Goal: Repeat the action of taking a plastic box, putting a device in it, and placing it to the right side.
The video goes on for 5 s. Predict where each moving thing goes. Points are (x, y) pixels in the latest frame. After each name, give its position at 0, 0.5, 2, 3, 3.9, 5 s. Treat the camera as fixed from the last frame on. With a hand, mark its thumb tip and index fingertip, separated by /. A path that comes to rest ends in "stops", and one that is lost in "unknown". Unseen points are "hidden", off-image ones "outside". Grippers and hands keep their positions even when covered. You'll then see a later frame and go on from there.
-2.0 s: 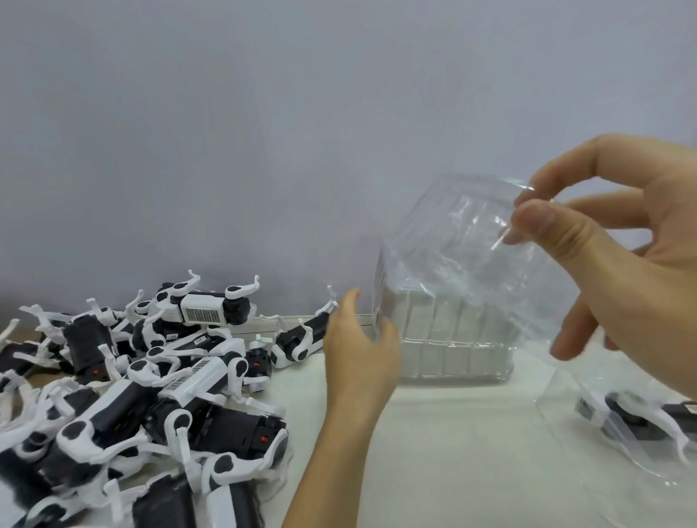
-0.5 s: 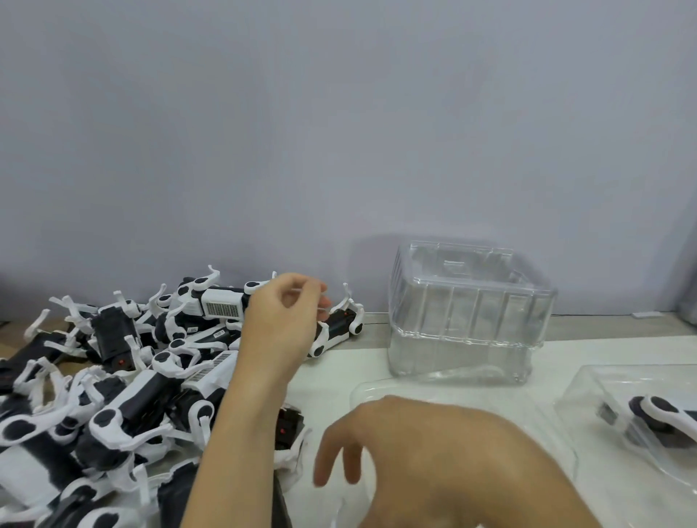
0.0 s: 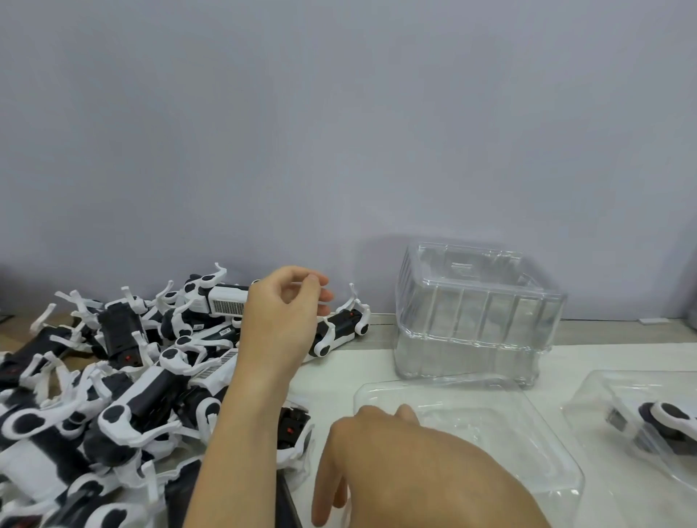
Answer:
clear plastic tray: (474, 446) (474, 446) (474, 446) (474, 446) (342, 329) (436, 427)
black and white robot dog: (281, 506) (305, 486) (386, 337) (476, 333) (503, 262) (538, 266)
left hand: (307, 278)/(329, 282) (301, 265)/(325, 269) (395, 342)/(372, 323) (386, 423)/(381, 382) (368, 335)/(357, 387) (408, 386)/(361, 433)

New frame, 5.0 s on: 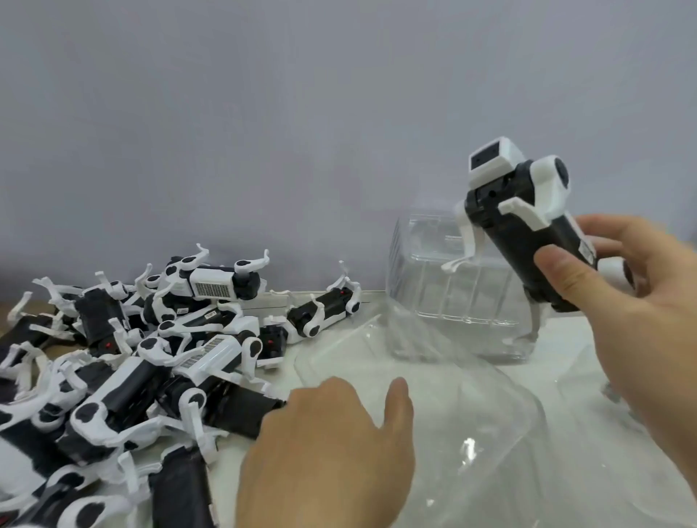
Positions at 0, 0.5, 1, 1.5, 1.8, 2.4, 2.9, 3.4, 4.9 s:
clear plastic tray: (425, 408) (454, 436) (427, 415) (421, 423) (421, 432) (419, 447) (419, 440) (417, 442) (429, 433)
black and white robot dog: (534, 234) (486, 282) (424, 326) (422, 351) (415, 369) (409, 381) (405, 388) (405, 397) (414, 394)
left hand: (395, 368)/(348, 416) (395, 349)/(385, 350) (358, 370)/(347, 318) (358, 390)/(355, 333) (357, 403)/(366, 335) (366, 357)/(368, 349) (355, 368)/(358, 350) (356, 388)/(356, 348) (396, 388)/(382, 385)
right hand: (557, 243)/(555, 217) (496, 294)/(500, 276) (431, 342)/(434, 329) (429, 365)/(420, 341) (417, 379)/(407, 363) (411, 390)/(397, 366) (411, 394)/(397, 365) (411, 400)/(401, 380) (447, 386)/(459, 369)

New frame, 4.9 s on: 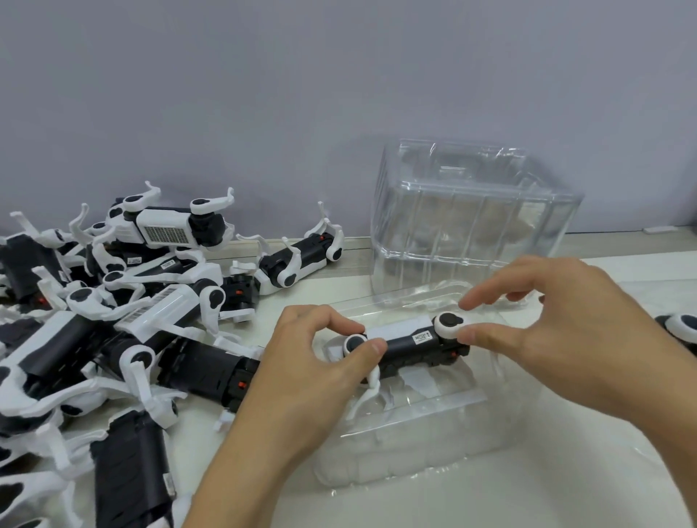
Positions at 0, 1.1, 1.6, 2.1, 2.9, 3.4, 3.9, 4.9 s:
clear plastic tray: (419, 386) (427, 380) (428, 370) (461, 366) (637, 364) outside outside outside
black and white robot dog: (403, 345) (404, 342) (384, 344) (394, 340) (591, 332) (662, 322) outside outside
stack of clear plastic trays: (472, 207) (472, 207) (472, 207) (472, 207) (472, 207) (472, 207) (472, 207) (501, 198)
left hand: (382, 339)/(366, 336) (352, 301)/(332, 284) (295, 291)/(332, 286) (305, 284)/(340, 270) (418, 335)/(443, 357) unknown
right hand: (442, 335)/(456, 316) (442, 329)/(461, 319) (354, 339)/(365, 332) (383, 298)/(353, 285) (474, 254)/(431, 241) (593, 231)/(564, 198) (570, 269)/(552, 249) (486, 252)/(468, 251)

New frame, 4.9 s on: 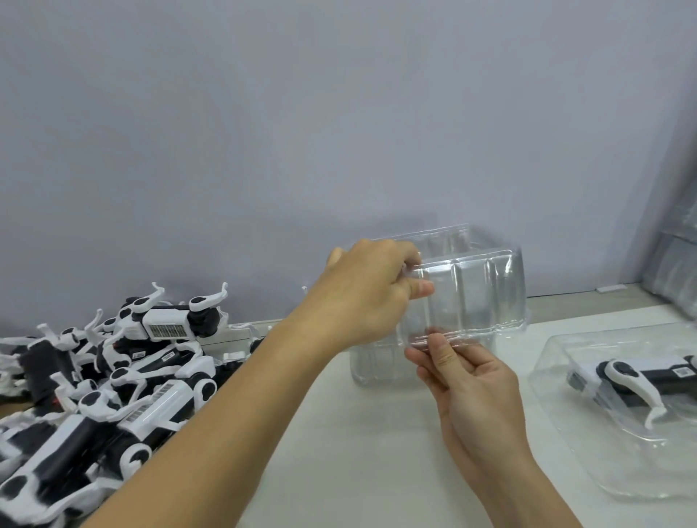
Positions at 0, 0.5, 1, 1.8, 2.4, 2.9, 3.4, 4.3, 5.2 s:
clear plastic tray: (436, 285) (435, 284) (319, 167) (270, 337) (382, 392) (376, 408) (335, 405) (271, 330) (382, 456)
stack of clear plastic trays: (438, 292) (437, 291) (441, 291) (421, 278) stops
left hand: (429, 274)/(420, 276) (429, 278)/(421, 282) (291, 168)/(299, 174) (250, 335)/(258, 330) (346, 480)/(343, 423) (292, 405)/(316, 391) (249, 404)/(287, 412) (153, 343)/(174, 327) (297, 349)/(294, 338)
right hand: (433, 336)/(421, 334) (431, 338)/(425, 339) (445, 340)/(437, 346) (428, 339)/(417, 315) (474, 292)/(439, 296) (480, 314)/(457, 367) (368, 363)/(367, 313) (326, 318)/(380, 265) (447, 387)/(482, 402)

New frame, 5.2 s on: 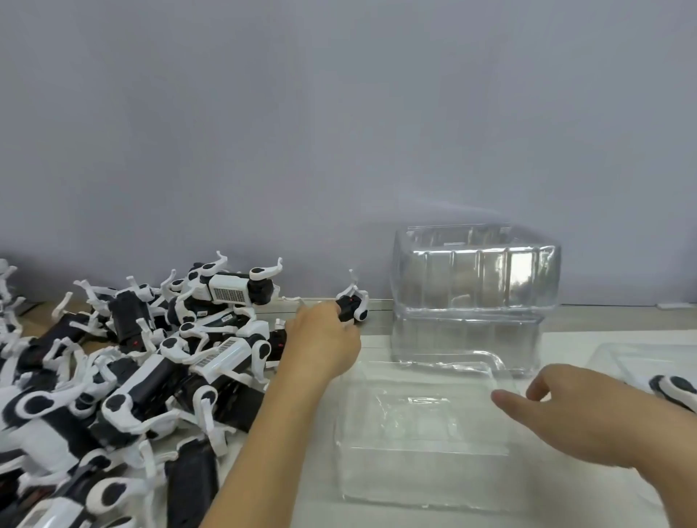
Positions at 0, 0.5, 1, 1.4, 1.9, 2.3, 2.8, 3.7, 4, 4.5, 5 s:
black and white robot dog: (340, 309) (334, 294) (334, 290) (376, 325) (390, 309) (405, 318) (430, 334) (407, 375) (408, 377) (409, 384) (405, 388)
left hand: (344, 325)/(341, 315) (329, 290)/(320, 264) (287, 257)/(293, 235) (338, 288)/(348, 274) (355, 270)/(375, 280) (340, 265)/(389, 305) (345, 351)/(361, 328) (372, 340)/(382, 344) (369, 344)/(376, 340) (367, 359)/(374, 340) (368, 367)/(373, 337)
right hand: (490, 376)/(523, 395) (478, 364)/(493, 352) (391, 343)/(419, 249) (407, 341)/(392, 279) (415, 338)/(414, 275) (411, 338)/(408, 291) (438, 344)/(427, 320) (417, 372)/(404, 364) (419, 373)/(406, 366) (419, 376)/(407, 373) (420, 385)/(407, 378)

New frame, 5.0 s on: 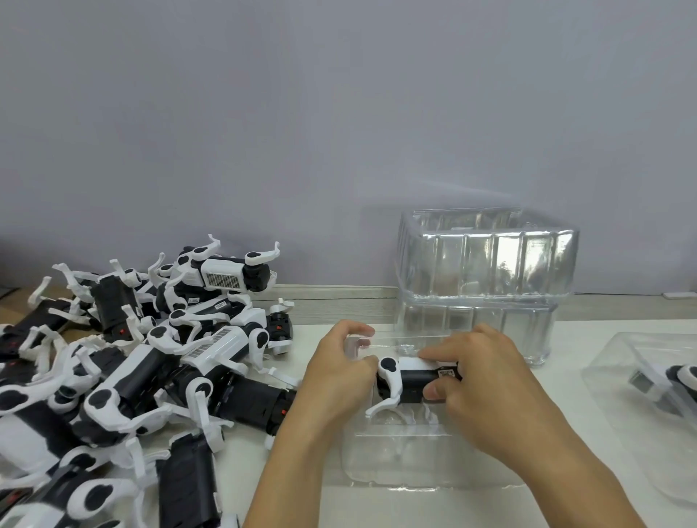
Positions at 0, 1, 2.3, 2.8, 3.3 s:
clear plastic tray: (433, 419) (434, 418) (437, 414) (433, 416) (448, 394)
black and white robot dog: (416, 380) (422, 380) (427, 375) (418, 379) (441, 371)
left hand: (374, 357)/(379, 326) (416, 368)/(396, 367) (373, 314)/(379, 323) (377, 336)/(373, 326) (383, 331)/(386, 303)
right hand: (430, 376)/(416, 369) (430, 378)/(418, 345) (388, 378)/(396, 354) (384, 389)/(382, 356) (468, 335)/(464, 316)

